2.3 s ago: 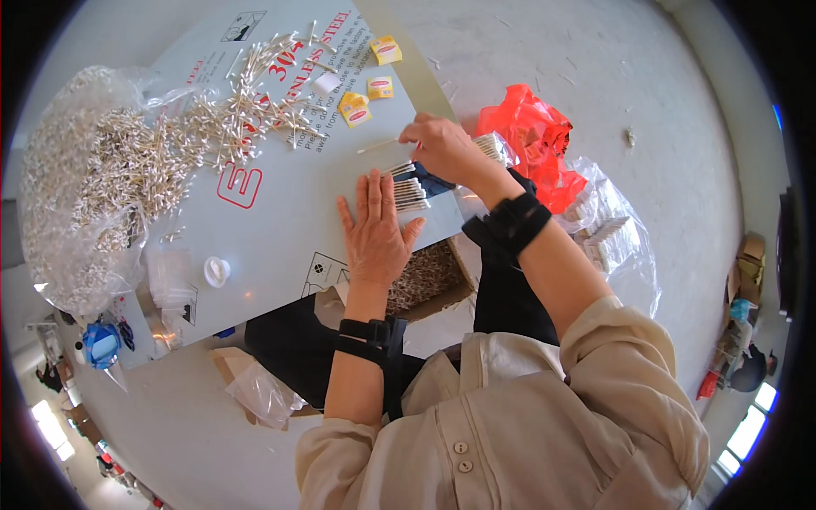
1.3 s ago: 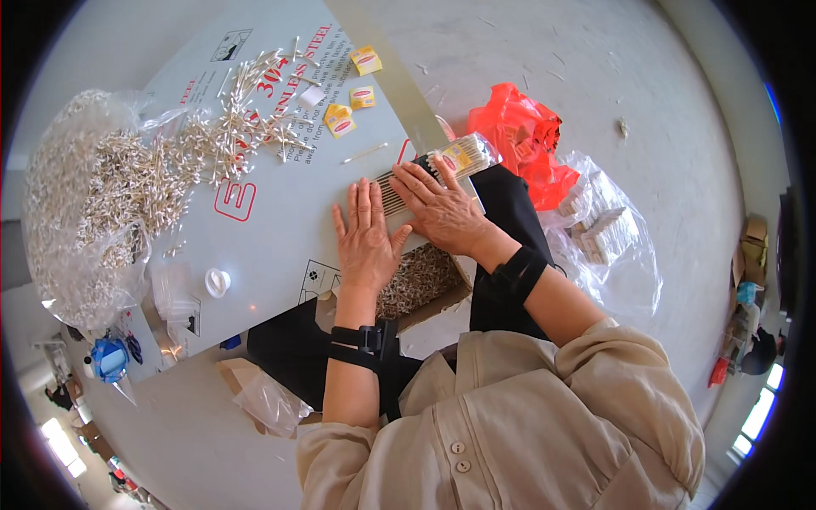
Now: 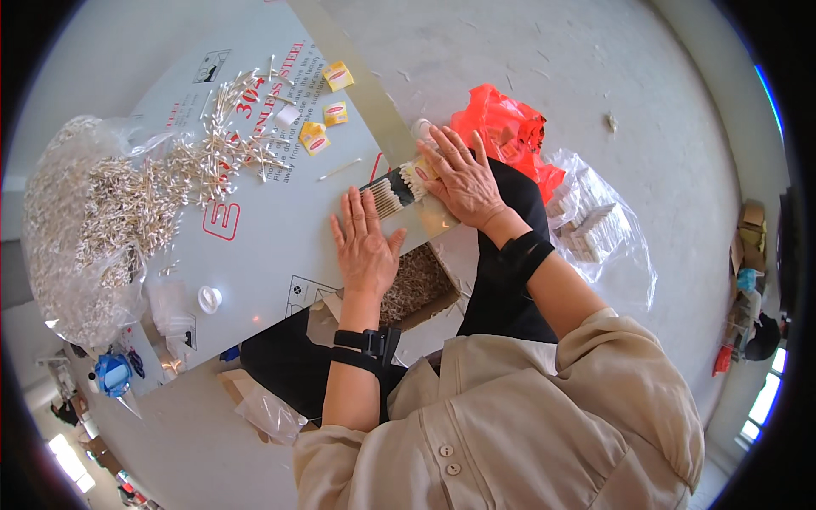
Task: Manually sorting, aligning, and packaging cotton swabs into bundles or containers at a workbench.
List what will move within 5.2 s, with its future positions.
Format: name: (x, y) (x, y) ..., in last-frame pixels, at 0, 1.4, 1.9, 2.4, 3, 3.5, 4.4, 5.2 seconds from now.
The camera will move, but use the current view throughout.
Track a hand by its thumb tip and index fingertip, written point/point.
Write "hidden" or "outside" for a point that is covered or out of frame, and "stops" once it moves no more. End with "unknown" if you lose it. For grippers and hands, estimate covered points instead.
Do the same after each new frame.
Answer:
clear swab packet with yellow label: (426, 172) (428, 173) (444, 165) (445, 164) (446, 164) (448, 163) (447, 162) (469, 154)
left hand: (400, 228)/(363, 191) (400, 172)/(380, 151) (411, 169)/(389, 147) (411, 187)/(392, 175) (386, 179)/(388, 170) (396, 184)/(395, 179) (375, 174)/(384, 166) (407, 175)/(408, 167)
right hand: (422, 184)/(420, 145) (442, 149)/(434, 139) (443, 160)/(435, 146) (440, 157)/(436, 145) (435, 159)/(435, 145) (437, 154)/(437, 141) (432, 156)/(434, 142) (463, 142)/(461, 133)

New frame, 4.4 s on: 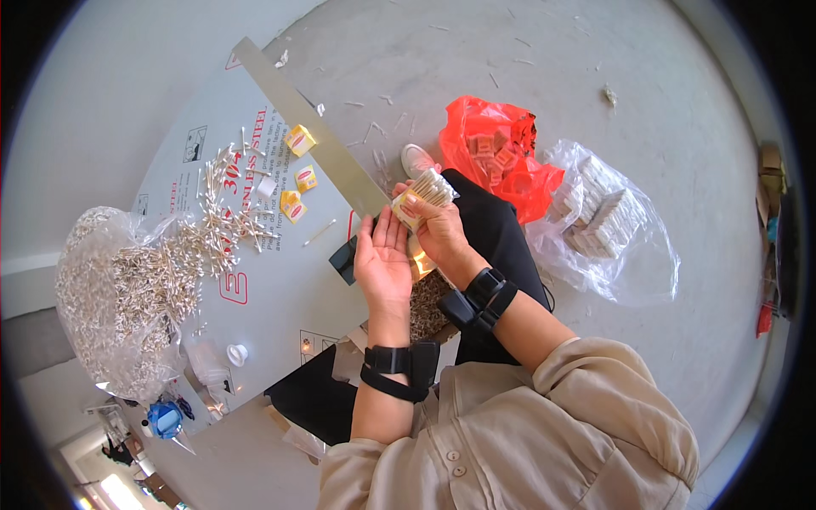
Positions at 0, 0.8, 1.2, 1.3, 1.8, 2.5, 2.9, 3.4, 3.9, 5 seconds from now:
clear swab packet with yellow label: (423, 200) (447, 184) (443, 201) (428, 234) (371, 291) (364, 287) (356, 288) (354, 287) (358, 291) (352, 294)
left hand: (354, 228)/(367, 214) (384, 223)/(388, 211) (402, 236)/(394, 212) (404, 257)/(407, 233) (353, 291)/(349, 293) (358, 298)/(351, 296) (349, 296)/(343, 299) (353, 296)/(352, 287) (353, 303)/(351, 286) (356, 305)/(349, 293)
right hand: (407, 197)/(409, 181) (438, 174)/(436, 163) (442, 189)/(430, 188) (422, 218)/(412, 220) (390, 287)/(386, 277) (378, 280)/(379, 277) (375, 286)/(374, 281) (373, 289)/(365, 286) stops

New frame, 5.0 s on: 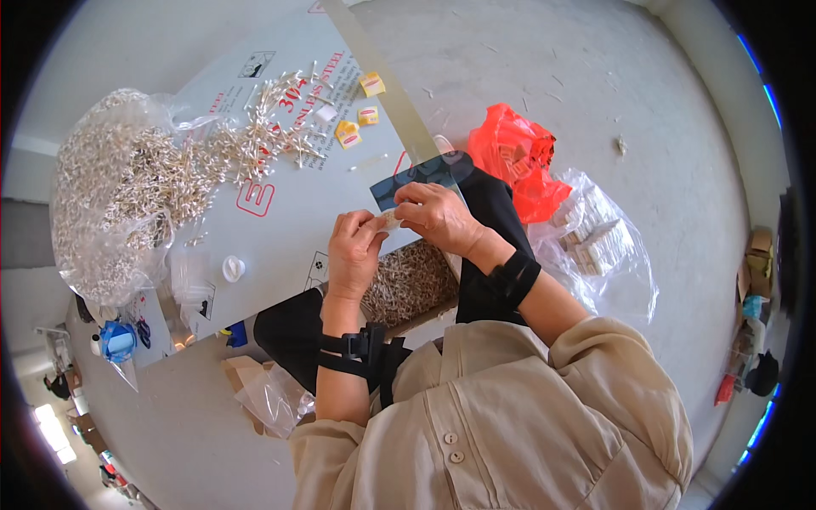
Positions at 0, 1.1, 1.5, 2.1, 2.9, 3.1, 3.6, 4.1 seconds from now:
left hand: (384, 236)/(385, 219) (389, 219)/(384, 213) (380, 225)/(377, 221) (385, 219)/(381, 218) (386, 232)/(388, 217) (389, 234)/(390, 218) (388, 218)/(388, 218) (389, 236)/(387, 222)

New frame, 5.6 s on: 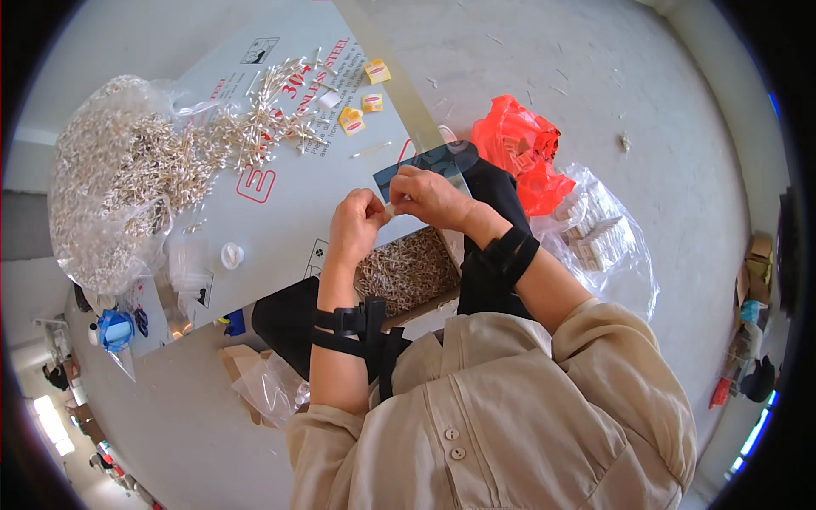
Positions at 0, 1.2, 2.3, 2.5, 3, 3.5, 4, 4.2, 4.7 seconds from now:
clear swab packet with yellow label: (389, 210) (386, 202) (396, 245) (404, 249) (404, 259) (404, 263) (406, 268) (399, 259) (394, 214)
left hand: (385, 212)/(376, 211) (398, 239)/(391, 197) (384, 226)/(382, 227) (385, 235)/(383, 235) (379, 248)/(378, 249) (387, 246)/(384, 247) (382, 251)/(382, 249) (375, 243)/(375, 242) (375, 213)/(377, 216)
right hand: (398, 209)/(399, 199) (408, 236)/(406, 226) (403, 227)/(405, 217) (403, 234)/(405, 231) (403, 240)/(410, 237) (401, 247)/(401, 241) (414, 246)/(418, 240) (409, 236)/(414, 228) (393, 211)/(390, 201)

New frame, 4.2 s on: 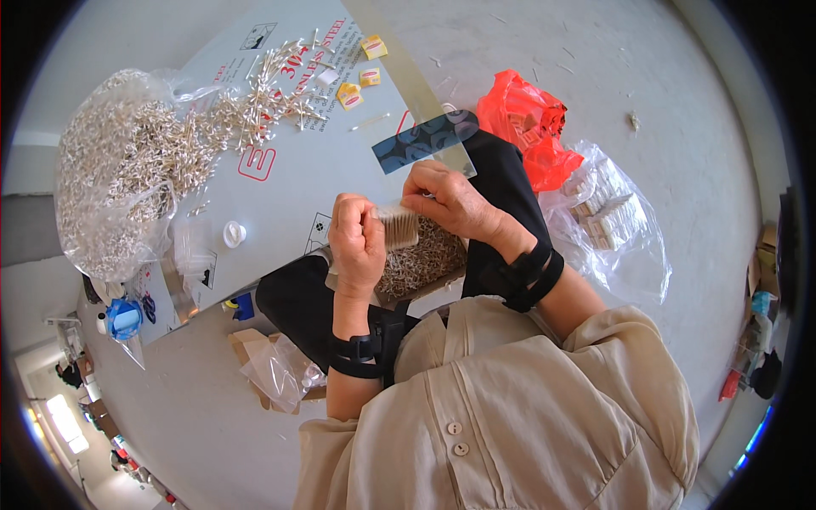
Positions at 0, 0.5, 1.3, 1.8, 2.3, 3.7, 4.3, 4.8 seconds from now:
clear swab packet with yellow label: (396, 228) (392, 186) (399, 190) (396, 184) (390, 197) (403, 192) stops
left hand: (371, 212)/(371, 210) (374, 185)/(376, 187) (389, 188)/(386, 182) (383, 186)/(381, 182) (380, 186)/(378, 194) (387, 188)/(384, 185) stops
right hand: (406, 204)/(412, 197) (391, 182)/(388, 173) (403, 181)/(396, 179) (405, 183)/(401, 174) (394, 188)/(398, 182) (415, 178)/(417, 175) (408, 184)/(408, 179) (403, 185)/(407, 179)

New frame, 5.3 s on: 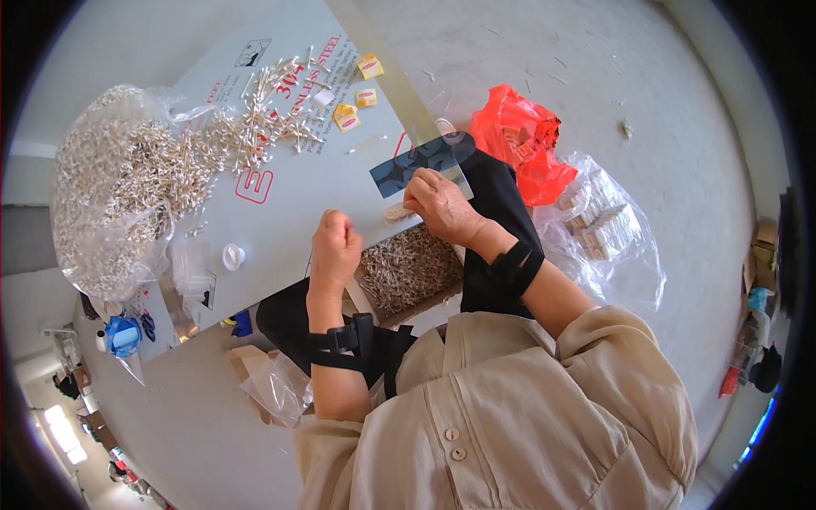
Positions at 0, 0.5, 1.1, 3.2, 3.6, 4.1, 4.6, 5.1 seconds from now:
clear swab packet with yellow label: (399, 213) (384, 234) (390, 267) (424, 335) (419, 329) (415, 327) stops
left hand: (355, 224)/(351, 220) (371, 220)/(367, 223) (359, 253)/(355, 262) (473, 349)/(451, 310) (451, 358)/(424, 316) (462, 346)/(434, 315) (474, 350)/(436, 303) (449, 349)/(418, 310)
right hand: (407, 205)/(412, 201) (393, 219)/(395, 211) (421, 247)/(424, 237) (422, 313)/(410, 300) (421, 311)/(406, 287) (418, 310)/(402, 288) stops

